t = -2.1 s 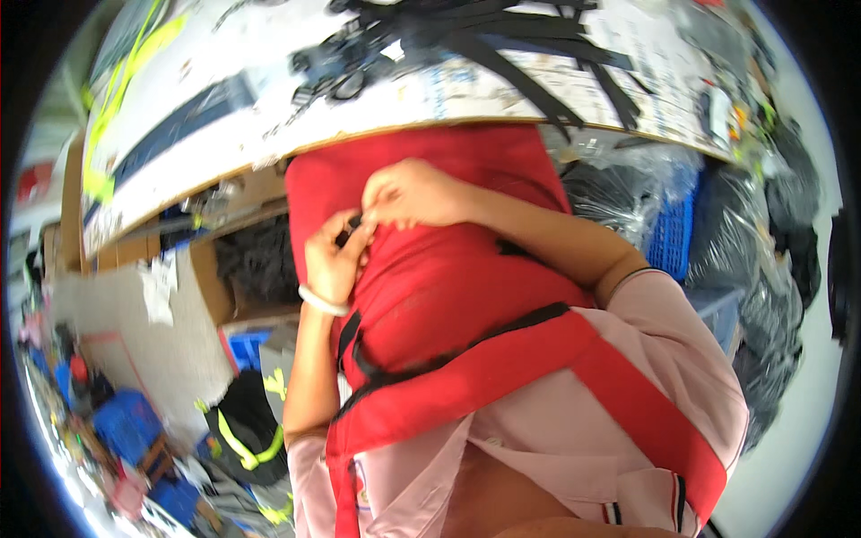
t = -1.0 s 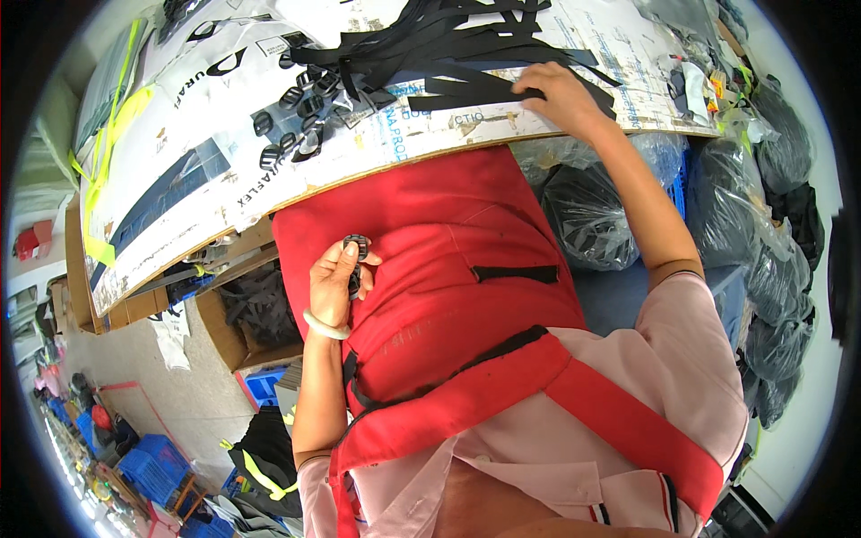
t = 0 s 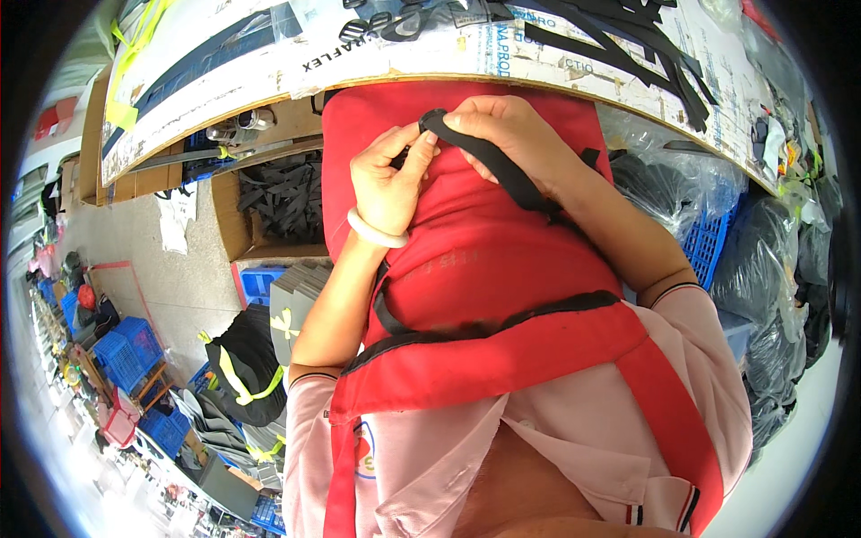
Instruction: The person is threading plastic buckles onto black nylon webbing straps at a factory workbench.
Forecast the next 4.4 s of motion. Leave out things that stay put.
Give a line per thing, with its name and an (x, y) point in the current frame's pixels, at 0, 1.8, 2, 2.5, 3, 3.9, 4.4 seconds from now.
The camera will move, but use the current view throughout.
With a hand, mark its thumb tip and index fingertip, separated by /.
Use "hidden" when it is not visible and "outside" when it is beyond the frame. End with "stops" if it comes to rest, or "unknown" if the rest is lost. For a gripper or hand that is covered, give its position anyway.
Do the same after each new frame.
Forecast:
first handful of black plastic buckles: (420, 134) (436, 169) (295, 208) (316, 183) (396, 175) (406, 155) (403, 178)
black webbing strap: (509, 172) (485, 175) (334, 199) hidden hidden hidden hidden
black webbing strap: (592, 51) (592, 51) (592, 51) (532, 95) (456, 195) (468, 187) (465, 191)
left hand: (431, 138)/(433, 126) (426, 163)/(432, 153) (280, 203)/(292, 195) (318, 193)/(315, 170) (401, 168)/(405, 152) (417, 157)/(413, 145) (399, 149)/(419, 152)
right hand: (450, 120)/(448, 140) (442, 114)/(441, 122) (492, 76)/(494, 66) (503, 91)/(505, 78) (415, 159)/(414, 162) (429, 129)/(419, 144) (427, 149)/(420, 145)

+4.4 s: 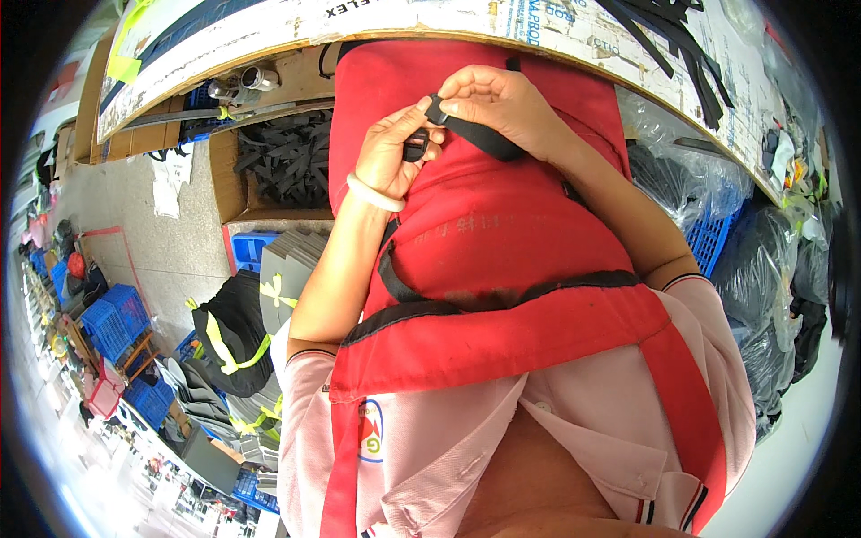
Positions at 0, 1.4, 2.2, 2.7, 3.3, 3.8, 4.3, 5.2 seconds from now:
first handful of black plastic buckles: (421, 133) (238, 206) (297, 131) (375, 103) (400, 90) (415, 98) (416, 85) (418, 126)
black webbing strap: (495, 143) (319, 145) hidden hidden hidden hidden hidden hidden
black webbing strap: hidden hidden (588, 31) (497, 74) (491, 151) (485, 151) (484, 143) (429, 138)
pile of black webbing straps: (654, 19) (654, 19) (618, 10) (612, 2) stops
left hand: (420, 103)/(440, 109) (230, 202)/(234, 186) (296, 130)/(293, 114) (377, 110)/(381, 111) (399, 103)/(401, 91) (421, 113)/(419, 98) (407, 91)/(412, 82) (404, 131)/(407, 116)
right hand: (451, 103)/(442, 101) outside (592, 29)/(577, 4) (518, 81)/(507, 71) (435, 102)/(431, 119) (438, 80)/(421, 90) (448, 96)/(461, 104) (429, 96)/(436, 116)

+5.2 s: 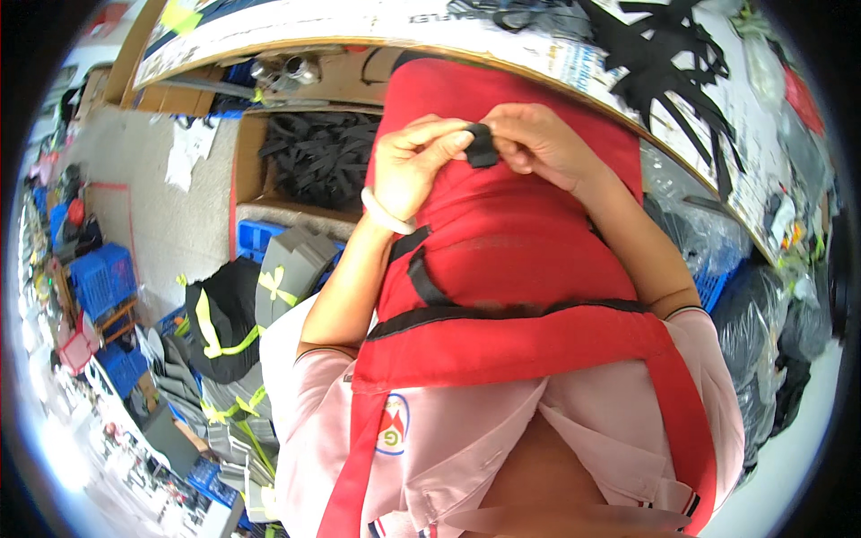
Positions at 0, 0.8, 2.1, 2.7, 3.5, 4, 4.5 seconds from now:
second handful of black plastic buckles: hidden outside outside outside outside (510, 127) (510, 136)
left hand: (463, 141)/(468, 129) outside outside outside outside (515, 82)/(537, 105) (510, 91)/(538, 117)
right hand: (492, 115)/(494, 135) (485, 142)/(482, 148) (494, 129)/(493, 134) (507, 120)/(505, 118) (529, 109)/(525, 101) (534, 115)/(531, 111) (538, 130)/(529, 117)

